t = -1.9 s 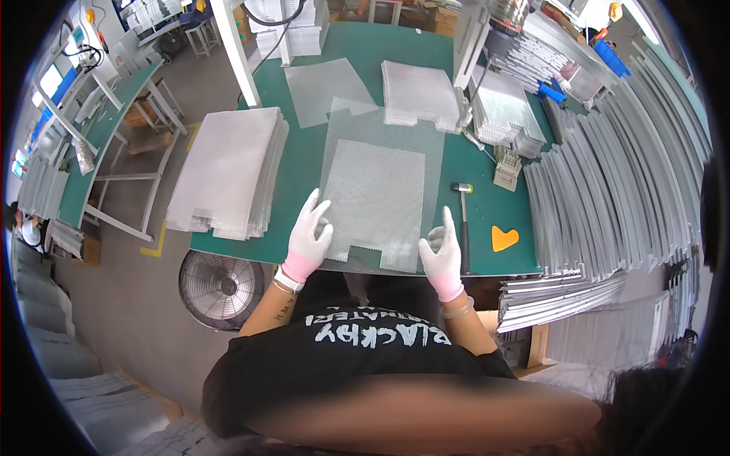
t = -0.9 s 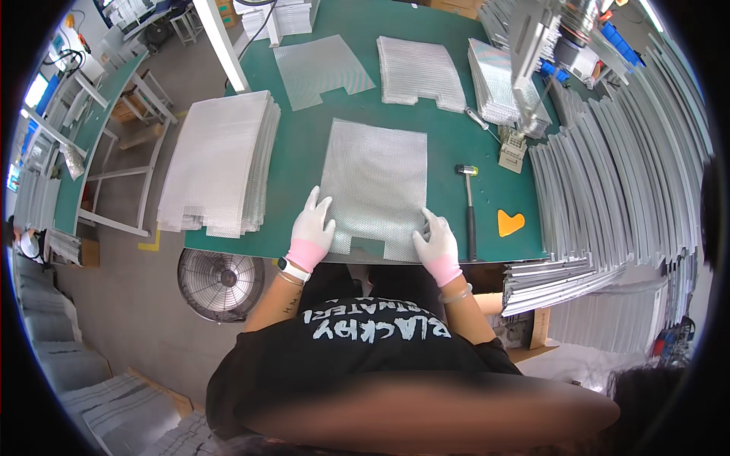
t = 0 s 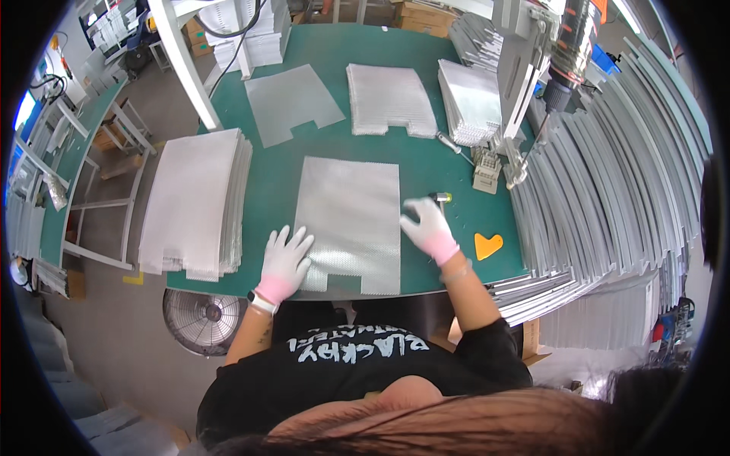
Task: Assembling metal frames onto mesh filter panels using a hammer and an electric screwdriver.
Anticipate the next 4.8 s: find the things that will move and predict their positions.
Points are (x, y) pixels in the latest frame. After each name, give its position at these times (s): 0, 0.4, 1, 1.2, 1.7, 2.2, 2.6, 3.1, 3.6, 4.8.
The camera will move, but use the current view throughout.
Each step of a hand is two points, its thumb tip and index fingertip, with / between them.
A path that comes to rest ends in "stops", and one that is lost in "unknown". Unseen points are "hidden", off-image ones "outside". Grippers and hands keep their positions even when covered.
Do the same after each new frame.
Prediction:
ribbed notched mesh sheet: (389, 97) (389, 97) (388, 95) (392, 96) (397, 95) (396, 75) (401, 44) (373, 196) (347, 216) (350, 219)
right hand: (402, 220)/(406, 207) (411, 122)/(430, 115) (404, 108)/(426, 94) (417, 111)/(435, 99) (423, 118)/(439, 105) (435, 78)/(449, 67) (448, 77)/(454, 60) (442, 227)/(445, 205) (399, 258)/(406, 236) (395, 261)/(402, 243)

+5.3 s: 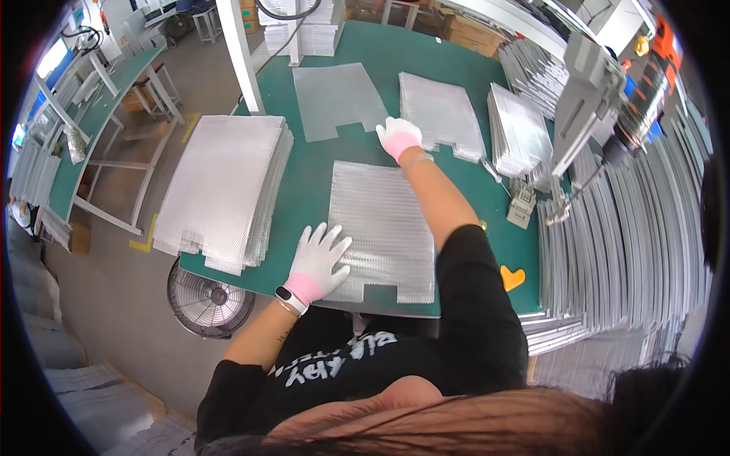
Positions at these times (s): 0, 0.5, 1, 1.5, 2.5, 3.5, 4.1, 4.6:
fine translucent mesh sheet: (338, 98) (333, 80) (400, 130) (385, 221) (381, 232) stops
coarse silver mesh panel: (520, 128) (520, 128) (520, 128) (520, 128) (520, 128) (536, 141) (502, 110) (387, 197)
left hand: (346, 267)/(347, 238) (349, 268)/(350, 238) (336, 258)/(331, 233) (341, 269)/(315, 227) (343, 267)/(333, 236) (321, 269)/(306, 236) (363, 285)/(368, 261) (314, 258)/(295, 226)
right hand: (379, 127)/(389, 128) (372, 84)/(383, 62) (464, 205)/(469, 179) (426, 279)/(455, 244) (419, 274)/(432, 252) (515, 142)/(536, 144) (533, 192)/(541, 174) (453, 277)/(492, 245)

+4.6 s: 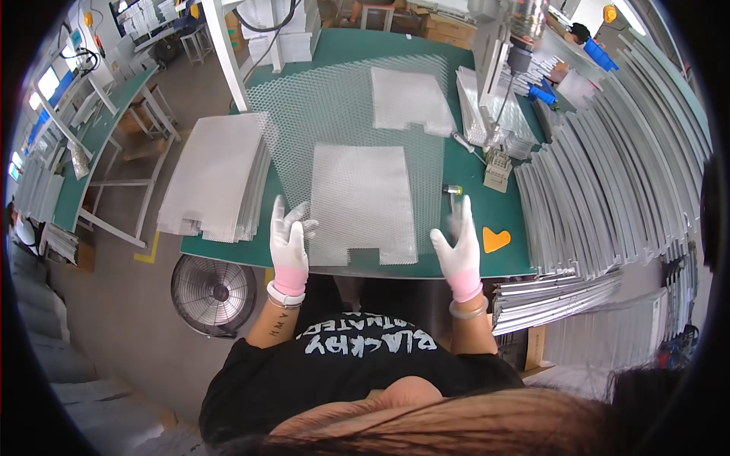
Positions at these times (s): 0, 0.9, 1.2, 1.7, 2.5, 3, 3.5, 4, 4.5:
coarse silver mesh panel: (356, 160) (361, 199) (362, 200) (366, 207) (359, 225) stops
beige plastic latch handle: hidden hidden hidden (499, 168) (369, 311) (363, 309) (348, 307) (373, 300) (370, 291)
left hand: (300, 224)/(282, 198) (338, 236)/(319, 205) (338, 235)/(319, 205) (339, 241)/(334, 211) (338, 283)/(350, 287) (324, 288)/(330, 286) (325, 277)/(327, 277) (342, 287)/(351, 289) (347, 284)/(357, 290)
right hand: (430, 234)/(464, 200) (403, 235)/(412, 214) (402, 233)/(408, 217) (490, 185)/(494, 171) (378, 307)/(375, 305) (364, 304)/(363, 301) (348, 304)/(357, 288) (381, 297)/(371, 294) (376, 289)/(370, 287)

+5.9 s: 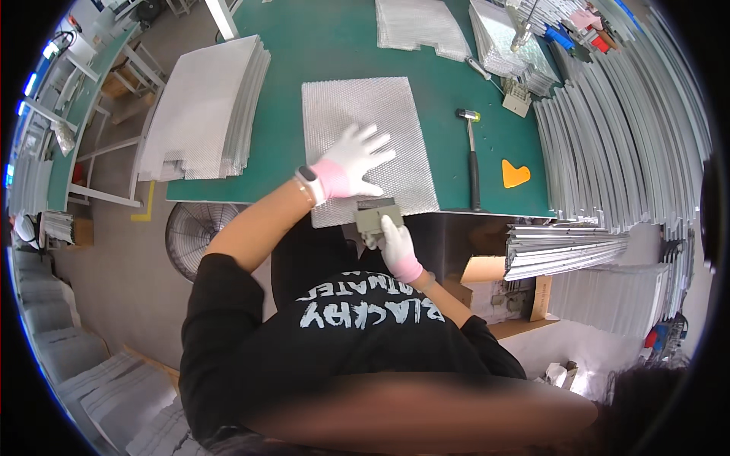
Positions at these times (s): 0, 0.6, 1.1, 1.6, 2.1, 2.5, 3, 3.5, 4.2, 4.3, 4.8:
coarse silver mesh panel: (366, 146) (376, 172) (377, 170) (372, 127) stops
beige plastic latch handle: (379, 219) (411, 234) (407, 237) (391, 209) (375, 181) stops
bendable aluminum frame strip: hidden hidden hidden hidden hidden hidden (564, 249) (492, 257) (450, 295) (456, 300) (429, 211)
left hand: (384, 190)/(394, 158) (403, 221)/(409, 189) (402, 220)/(409, 188) (388, 198)/(403, 180) (383, 267)/(392, 254) (380, 262)/(388, 249) (378, 258)/(386, 245) (405, 240)/(437, 221) (271, 220)/(300, 224) (303, 223)/(328, 230) (365, 251)/(361, 218)
right hand: (386, 216)/(371, 226) (416, 226)/(411, 224) (415, 219)/(405, 218) (510, 242)/(510, 234) (512, 243)/(511, 238) (513, 244)/(511, 243) (512, 243)/(511, 242) (393, 258)/(379, 245) (620, 274)/(614, 268) (628, 266)/(616, 267) (438, 158)/(432, 155)

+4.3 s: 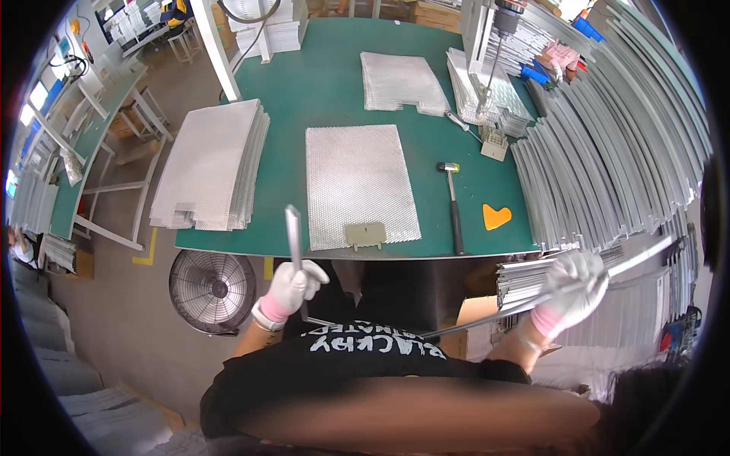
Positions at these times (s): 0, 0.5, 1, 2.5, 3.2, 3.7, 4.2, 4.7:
coarse silver mesh panel: (360, 185) (360, 185) (349, 165) (334, 163) (347, 165) (358, 143) (287, 71) outside
beige plastic latch handle: (365, 235) (365, 235) (343, 210) (336, 203) (348, 203) (360, 210) (311, 218) (365, 125)
bendable aluminum frame strip: (439, 331) (416, 258) (412, 243) (404, 246) (409, 251) (425, 257) (407, 262) (424, 219)
left hand: (301, 272)/(323, 280) (359, 298)/(354, 269) (386, 203)/(398, 201) (381, 194)/(389, 194) (287, 198)/(291, 184) (287, 212)/(293, 193) (205, 234)/(206, 220) (264, 125)/(262, 113)
right hand: (609, 275)/(596, 278) (420, 209)/(415, 207) (411, 250)/(417, 225) (400, 229)/(396, 210) (394, 202)/(397, 204) (420, 211)/(414, 199) (401, 193)/(412, 208) (445, 126)/(458, 149)

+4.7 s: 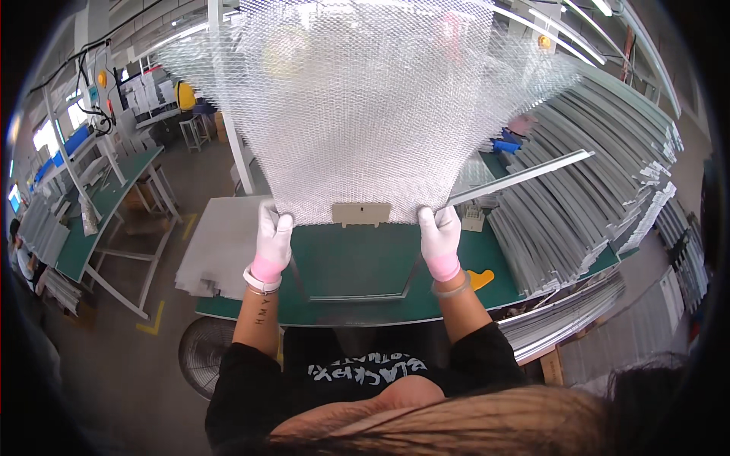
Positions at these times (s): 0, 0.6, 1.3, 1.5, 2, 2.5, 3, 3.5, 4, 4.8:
coarse silver mesh panel: (363, 114) (361, 119) (362, 123) (361, 123) (368, 132) (363, 170) (357, 211) (355, 249) (349, 247) (374, 349)
beige plastic latch handle: (362, 213) (357, 220) (358, 221) (358, 223) (359, 225) (357, 254) (353, 272) (351, 291) (349, 274) (355, 295)
bendable aluminum frame strip: (411, 279) (406, 276) (404, 275) (404, 274) (402, 277) (403, 285) (405, 270) (403, 280) (399, 259) (418, 303)
left hand: (288, 213)/(286, 204) (286, 221)/(283, 211) (287, 225)/(285, 212) (287, 227)/(286, 214) (292, 222)/(288, 207) (306, 254)/(302, 235) (299, 227)/(296, 203) (304, 260)/(300, 241) (286, 241)/(292, 227) (315, 318)/(329, 305)
right hand: (420, 208)/(431, 224) (411, 216)/(421, 226) (414, 217)/(416, 214) (415, 216)/(415, 212) (416, 224)/(419, 207) (403, 253)/(405, 240) (420, 221)/(422, 211) (404, 253)/(405, 242) (417, 218)/(414, 215) (456, 379)/(452, 353)

